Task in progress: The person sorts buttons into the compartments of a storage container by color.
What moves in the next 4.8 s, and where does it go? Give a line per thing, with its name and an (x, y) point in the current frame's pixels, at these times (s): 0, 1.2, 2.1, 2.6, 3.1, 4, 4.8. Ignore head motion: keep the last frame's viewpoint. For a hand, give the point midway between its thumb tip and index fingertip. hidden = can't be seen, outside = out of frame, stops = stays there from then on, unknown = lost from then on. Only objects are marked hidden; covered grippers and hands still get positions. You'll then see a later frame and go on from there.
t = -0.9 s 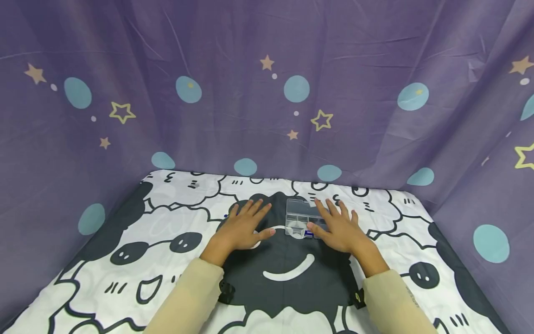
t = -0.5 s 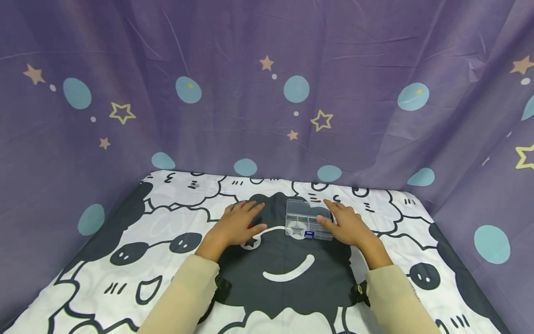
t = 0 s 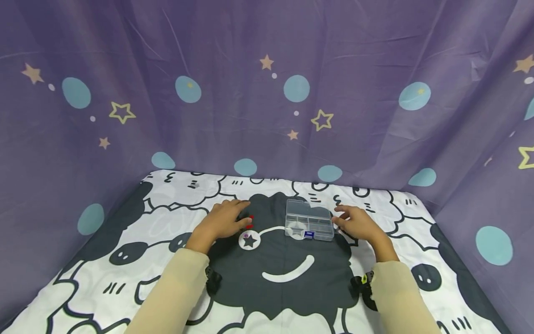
pink-purple button: hidden (232, 224) (232, 224) (231, 223) (233, 220) (260, 217) (285, 220)
left hand: (244, 211) (231, 210) (223, 223) (222, 224) (226, 219) (254, 215) (278, 221)
right hand: (326, 214) (329, 227) stops

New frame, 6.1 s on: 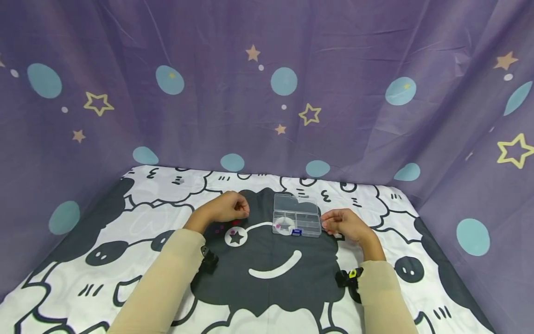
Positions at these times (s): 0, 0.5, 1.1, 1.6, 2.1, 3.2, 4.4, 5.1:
pink-purple button: (217, 232) (217, 232) (217, 232) (217, 230) (214, 229) (248, 216) (277, 221) (280, 225)
left hand: (241, 215) (221, 223) (210, 231) (209, 231) (205, 229) (242, 217) (272, 220) (257, 219)

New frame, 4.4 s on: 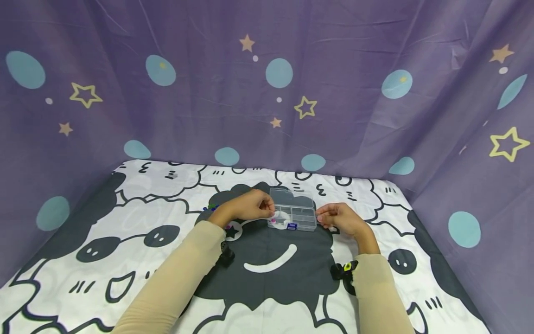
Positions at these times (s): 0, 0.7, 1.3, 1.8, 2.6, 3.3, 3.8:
pink-purple button: (228, 227) (228, 227) (228, 227) (228, 227) (226, 227) (233, 223) (247, 217)
left hand: (267, 215) (252, 214) (225, 218) (218, 227) (217, 228) (225, 220) (240, 217)

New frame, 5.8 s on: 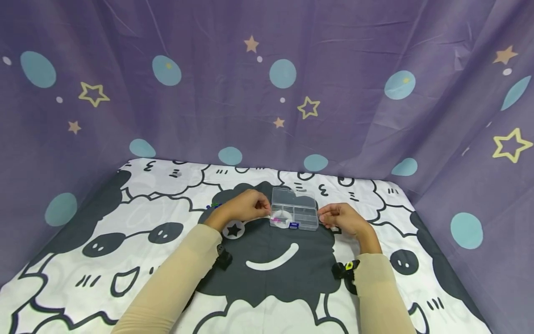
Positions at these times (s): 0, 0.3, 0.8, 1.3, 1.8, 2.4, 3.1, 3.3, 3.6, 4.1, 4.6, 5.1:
pink-purple button: hidden hidden hidden (219, 220) (219, 220) (219, 220) (221, 221) (222, 220) (228, 215) (245, 212) (264, 211) (274, 217)
left hand: (263, 213) (258, 212) (245, 211) (225, 212) (211, 216) (212, 221) (211, 222) (213, 220) (218, 215) (237, 213) (256, 213) (267, 215)

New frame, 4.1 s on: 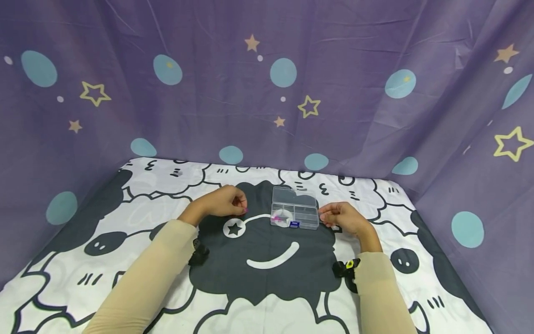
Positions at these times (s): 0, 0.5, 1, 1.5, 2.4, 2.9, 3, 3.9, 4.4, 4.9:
pink-purple button: (245, 211) (264, 210) (275, 216) (275, 217) hidden hidden hidden hidden hidden hidden
left hand: (238, 212) (257, 212) (267, 214) (268, 215) (244, 212) (225, 208) (221, 206) (211, 209) stops

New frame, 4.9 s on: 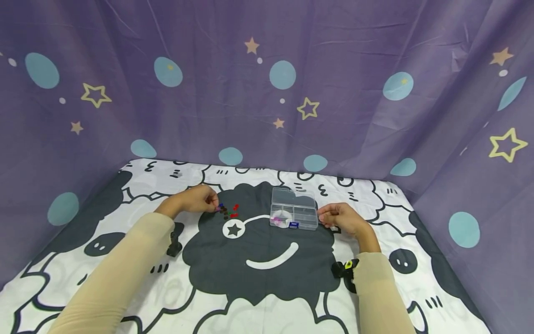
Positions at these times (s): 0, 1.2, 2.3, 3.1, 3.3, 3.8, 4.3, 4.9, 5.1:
pink-purple button: (219, 209) (240, 205) (265, 210) (274, 218) hidden hidden hidden hidden hidden
left hand: (209, 209) (234, 207) (258, 211) (265, 212) (260, 211) (240, 207) (217, 203) (201, 207) (201, 207)

